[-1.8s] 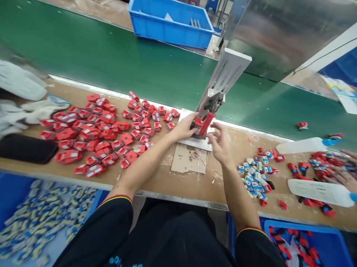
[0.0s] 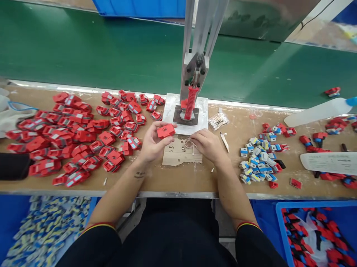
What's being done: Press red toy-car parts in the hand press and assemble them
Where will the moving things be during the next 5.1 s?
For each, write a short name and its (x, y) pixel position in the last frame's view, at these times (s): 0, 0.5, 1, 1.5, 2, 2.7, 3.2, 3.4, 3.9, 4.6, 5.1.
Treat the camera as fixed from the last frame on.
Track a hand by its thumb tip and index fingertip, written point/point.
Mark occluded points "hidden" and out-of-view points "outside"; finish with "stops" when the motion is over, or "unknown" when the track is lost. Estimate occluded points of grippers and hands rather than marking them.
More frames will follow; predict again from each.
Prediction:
red toy car body: (166, 131) (175, 144) (166, 146) (169, 150) (169, 150) (169, 149) (169, 149) (169, 150) (163, 145) (175, 144) (171, 141)
white, blue and yellow toy car part: hidden hidden hidden hidden hidden hidden hidden hidden hidden (234, 145) (189, 148)
thin wooden glue stick: (193, 147) (201, 139) (193, 142) (175, 148) (180, 147) (192, 144) (177, 153) (182, 150) (195, 146) (195, 146) hidden
left hand: (175, 137)/(168, 126) (184, 152)/(178, 140) (166, 131)/(172, 141) (166, 129)/(177, 150) (166, 128)/(176, 148) (166, 130)/(175, 147) (168, 132)/(176, 148) (168, 132)/(176, 148) (160, 133)/(171, 142) (174, 146)/(179, 140) (168, 146)/(175, 133)
right hand: (191, 139)/(188, 141) (202, 137)/(207, 141) (198, 139)/(206, 142) (179, 147)/(185, 149) (182, 147)/(184, 150) (193, 142)/(197, 146) (180, 152)/(185, 154) (187, 149)/(192, 153) (229, 138)/(226, 135) (236, 156)/(237, 140) (185, 156)/(191, 143)

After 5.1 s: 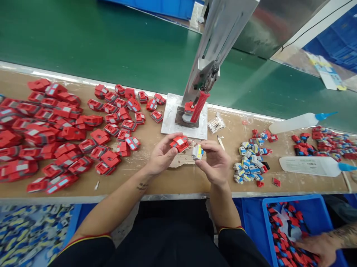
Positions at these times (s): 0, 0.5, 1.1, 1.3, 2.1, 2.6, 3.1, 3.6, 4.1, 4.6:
red toy car body: (180, 143) (175, 153) (173, 157) (171, 159) (177, 153) (185, 166) (187, 169) (203, 179) (206, 187) (218, 184)
white, blue and yellow toy car part: (197, 151) (187, 156) (176, 159) (177, 161) (182, 161) (189, 177) (190, 180) (208, 190) (214, 196) (223, 194)
left hand: (178, 148)/(183, 135) (175, 135)/(180, 153) (172, 136)/(173, 159) (172, 138)/(173, 158) (191, 172)/(185, 146) (191, 187)/(186, 164) (197, 192)/(190, 170) (216, 202)/(209, 173) (217, 199)/(212, 182) (232, 195)/(228, 180)
right hand: (194, 159)/(198, 146) (187, 164)/(187, 149) (177, 165)/(172, 159) (176, 166)/(175, 163) (182, 166)/(183, 159) (215, 169)/(183, 157) (205, 156)/(185, 166) (189, 161)/(191, 149) (225, 167)/(207, 178) (225, 161)/(211, 172)

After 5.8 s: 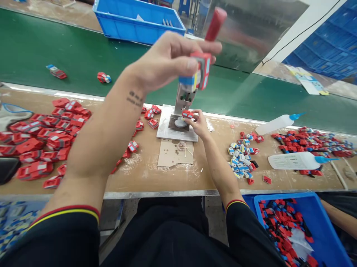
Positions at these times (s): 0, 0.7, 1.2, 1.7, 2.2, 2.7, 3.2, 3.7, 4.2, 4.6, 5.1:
red press lever handle: (215, 26) (204, 37) (204, 37) (206, 31) (189, 104) (186, 115) (183, 113) stops
assembled red toy car: (189, 115) (235, 132) (205, 107) (227, 110) stops
red toy car body: (202, 70) (163, 104) (151, 114) (173, 112) (179, 113) stops
white, blue and yellow toy car part: (190, 78) (164, 110) (155, 122) (172, 121) hidden hidden hidden hidden hidden hidden hidden
red toy car body: hidden hidden hidden hidden hidden hidden hidden hidden hidden (141, 105) (165, 132)
right hand: (183, 119)/(190, 114) (228, 130)/(223, 123) (207, 107)/(204, 104) (213, 27)/(215, 3) (188, 116)/(182, 110) (188, 133)/(186, 123) (183, 121)/(195, 118) (176, 124)/(186, 124) (197, 135)/(198, 137) (186, 148)/(184, 146) (179, 144)/(180, 148)

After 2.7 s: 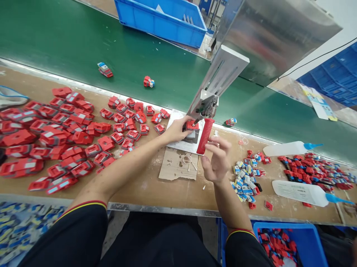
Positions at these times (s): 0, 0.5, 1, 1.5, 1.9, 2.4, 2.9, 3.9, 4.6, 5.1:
red press lever handle: (205, 136) (204, 137) (197, 130) stops
thin wooden glue stick: (194, 165) (194, 165) (194, 165) (194, 165) (194, 165) (190, 163) (205, 158) (184, 166) (197, 160) (195, 162)
red toy car body: hidden hidden hidden hidden (151, 111) (173, 144) (174, 152) (178, 168) (175, 163) (175, 164)
left hand: (191, 131)/(194, 122) (192, 130)/(195, 121) (191, 132)/(194, 124) (162, 114)/(165, 106) (162, 117)/(154, 109) (179, 153)/(171, 137) (181, 156)/(172, 148) (181, 147)/(186, 166) (176, 146)/(179, 161) (177, 147)/(179, 163)
right hand: (201, 154)/(202, 145) (202, 147)/(212, 139) (187, 140)/(197, 139) (208, 154)/(207, 155) (191, 162)/(189, 160) (185, 158)/(185, 161) (210, 158)/(214, 160) (190, 166)/(194, 167) (199, 161)/(203, 164) (197, 161)/(201, 165)

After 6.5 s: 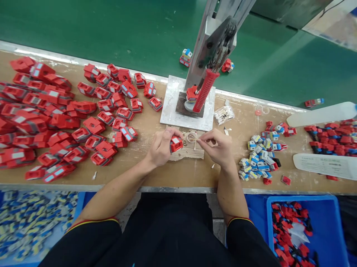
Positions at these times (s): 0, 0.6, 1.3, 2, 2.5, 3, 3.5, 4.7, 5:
thin wooden glue stick: (195, 139) (200, 144) stops
red toy car body: (176, 144) (166, 134) (179, 132) (180, 139) (175, 146) (170, 144) (170, 148) (185, 136) (181, 139)
white, blue and yellow toy car part: hidden (261, 150) (226, 130) (198, 141) (182, 149) (181, 149) (178, 151) (192, 146) (187, 151)
left hand: (177, 124)/(182, 142) (164, 114)/(169, 123) (174, 127)/(175, 124) (174, 131)/(179, 131) (175, 122)/(176, 142) (161, 128)/(170, 138) (169, 127)/(173, 139) (194, 165)/(189, 129) (190, 160)/(188, 135)
right hand: (197, 139)/(200, 143) (254, 147)/(252, 142) (227, 149)/(223, 127) (192, 149)/(201, 134) (183, 153)/(178, 146) (178, 152)/(180, 148) (175, 156)/(178, 151) (182, 151)/(197, 147) (203, 161)/(201, 146)

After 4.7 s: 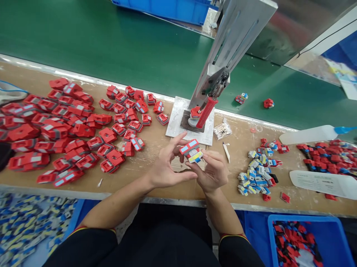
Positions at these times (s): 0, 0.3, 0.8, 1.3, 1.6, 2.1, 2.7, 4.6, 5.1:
red press lever handle: (206, 112) (206, 112) (206, 112) (206, 112) (206, 112) (224, 114) outside outside (210, 123)
red toy car body: (196, 112) (196, 112) (196, 112) (196, 112) (196, 112) (196, 112) (197, 112) (238, 102) (238, 102)
red toy car body: (190, 148) (187, 150) (205, 171) (216, 173) (186, 156) (183, 128) (180, 125) (197, 111) (197, 111)
white, blue and yellow toy car part: (195, 156) (191, 161) (207, 180) (220, 185) (189, 165) hidden hidden hidden hidden
left hand: (197, 173)/(193, 142) (193, 169)/(193, 147) (204, 183)/(210, 166) (227, 183)/(224, 167) (194, 161)/(191, 151) (182, 138)/(184, 131) (180, 135)/(181, 128) (197, 119)/(199, 107) (197, 118)/(200, 108)
right hand: (186, 161)/(200, 157) (205, 170)/(204, 156) (226, 157)/(204, 167) (229, 152)/(211, 162) (237, 145)/(225, 145) (275, 133)/(218, 123) (195, 123)/(196, 111) outside (204, 125)/(200, 119)

